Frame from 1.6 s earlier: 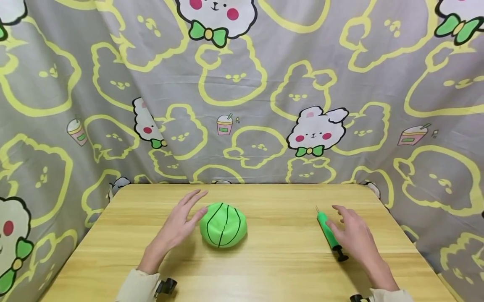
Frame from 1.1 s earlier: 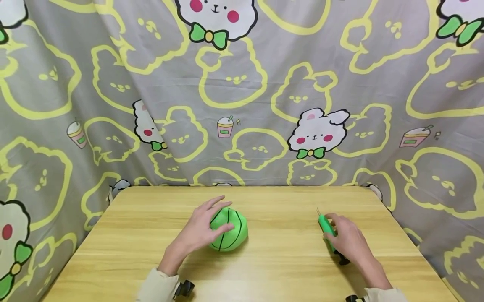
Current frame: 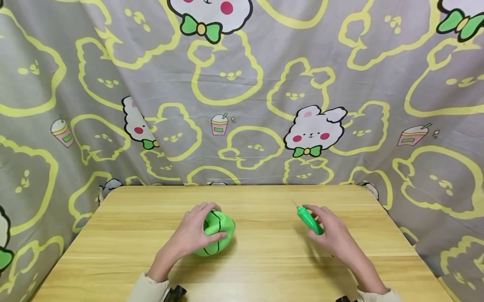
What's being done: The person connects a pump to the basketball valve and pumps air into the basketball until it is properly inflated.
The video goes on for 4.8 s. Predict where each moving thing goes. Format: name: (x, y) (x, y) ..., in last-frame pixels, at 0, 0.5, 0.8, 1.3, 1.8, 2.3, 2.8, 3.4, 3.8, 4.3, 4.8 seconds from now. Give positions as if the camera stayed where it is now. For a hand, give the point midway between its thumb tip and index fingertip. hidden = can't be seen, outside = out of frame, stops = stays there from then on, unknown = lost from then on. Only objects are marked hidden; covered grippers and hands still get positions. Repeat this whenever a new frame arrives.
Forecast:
green mini basketball: (212, 232) (204, 232) (203, 233) (202, 234) stops
green hand pump with black plunger: (316, 227) (292, 228) (283, 230) (275, 233) (275, 228) (269, 224) (265, 222) (265, 222) (263, 221) (261, 219) (259, 218)
right hand: (309, 220) (286, 222) (276, 229) (268, 233) (265, 231) (263, 227) (261, 227) (257, 225) (254, 223) stops

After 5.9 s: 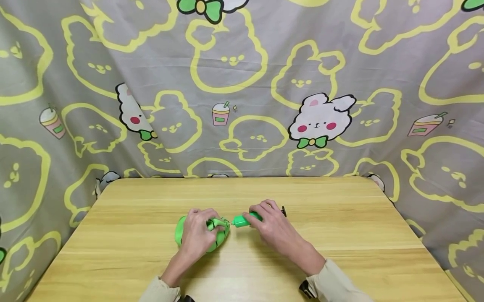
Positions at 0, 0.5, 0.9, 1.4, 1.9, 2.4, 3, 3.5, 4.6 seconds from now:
green mini basketball: (202, 232) (200, 231) (196, 231) (199, 224) (198, 224) (188, 241) stops
green hand pump with black plunger: (257, 217) (252, 218) (249, 224) (248, 224) (246, 223) (243, 222) (243, 223) (235, 218) (230, 216)
left hand: (223, 227) (222, 226) (221, 223) (219, 220) (224, 217) (252, 225) (253, 227) (246, 221) (240, 217)
right hand: (247, 220) (239, 221) (238, 225) (242, 225) (257, 228) (256, 228) (262, 230) (255, 224) (289, 226)

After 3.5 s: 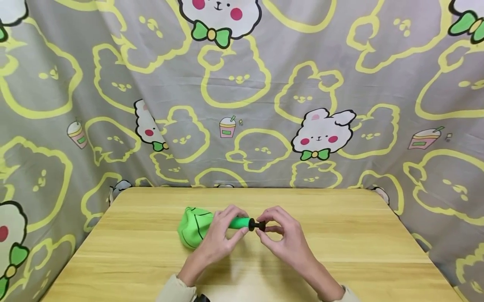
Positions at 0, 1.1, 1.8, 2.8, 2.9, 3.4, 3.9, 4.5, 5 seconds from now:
green hand pump with black plunger: (239, 223) (234, 220) (236, 223) (239, 224) (237, 223) (231, 218) (228, 216) (231, 220) (233, 222)
left hand: (249, 226) (243, 222) (246, 227) (249, 228) (248, 227) (240, 220) (239, 219) (242, 223) (244, 226)
right hand: (258, 229) (289, 230) (271, 230) (264, 230) (266, 228) (280, 221) (286, 216) (276, 222) (265, 226)

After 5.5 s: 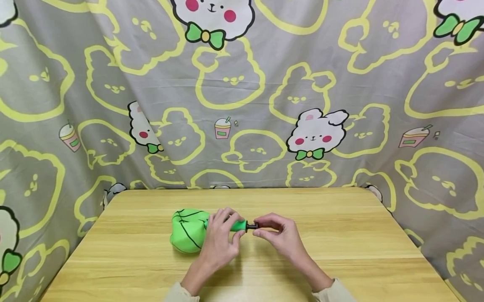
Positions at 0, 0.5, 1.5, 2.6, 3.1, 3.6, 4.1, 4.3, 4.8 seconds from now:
green hand pump with black plunger: (234, 225) (232, 223) (223, 218) (231, 223) (234, 226) (237, 227) (232, 224) (229, 222) (224, 219)
left hand: (245, 230) (242, 227) (233, 221) (241, 227) (245, 231) (247, 232) (242, 228) (239, 226) (233, 221)
right hand: (255, 229) (260, 227) (278, 218) (265, 225) (259, 229) (259, 233) (266, 230) (270, 227) (279, 221)

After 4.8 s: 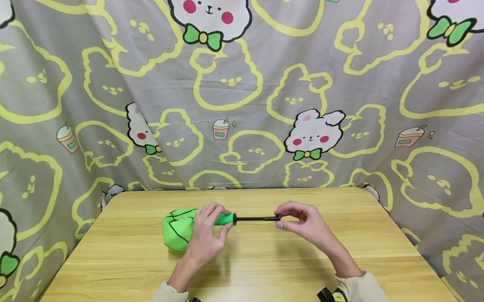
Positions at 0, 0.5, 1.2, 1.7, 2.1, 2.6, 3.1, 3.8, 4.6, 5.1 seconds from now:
green hand pump with black plunger: (222, 219) (224, 220) (227, 223) (230, 225) (234, 227) (230, 224) (223, 220) (222, 220) (228, 224) (234, 228)
left hand: (232, 222) (234, 223) (237, 227) (241, 230) (244, 232) (239, 228) (233, 224) (231, 222) (237, 228) (243, 233)
right hand: (277, 221) (273, 221) (263, 226) (256, 229) (253, 231) (260, 229) (269, 225) (277, 219) (263, 226) (255, 231)

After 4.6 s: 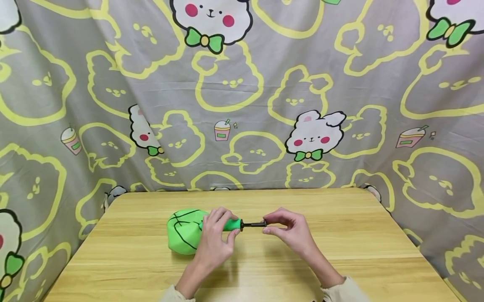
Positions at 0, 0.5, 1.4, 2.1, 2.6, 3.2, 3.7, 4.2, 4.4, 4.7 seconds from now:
green hand pump with black plunger: (229, 225) (235, 229) (227, 222) (221, 219) (226, 222) (231, 225) (234, 229) (232, 227) (230, 225) (225, 222)
left hand: (239, 229) (244, 233) (237, 224) (231, 222) (235, 225) (240, 230) (244, 233) (241, 230) (239, 228) (234, 225)
right hand: (264, 226) (256, 231) (268, 225) (275, 220) (269, 224) (261, 228) (255, 233) (261, 231) (265, 229) (272, 225)

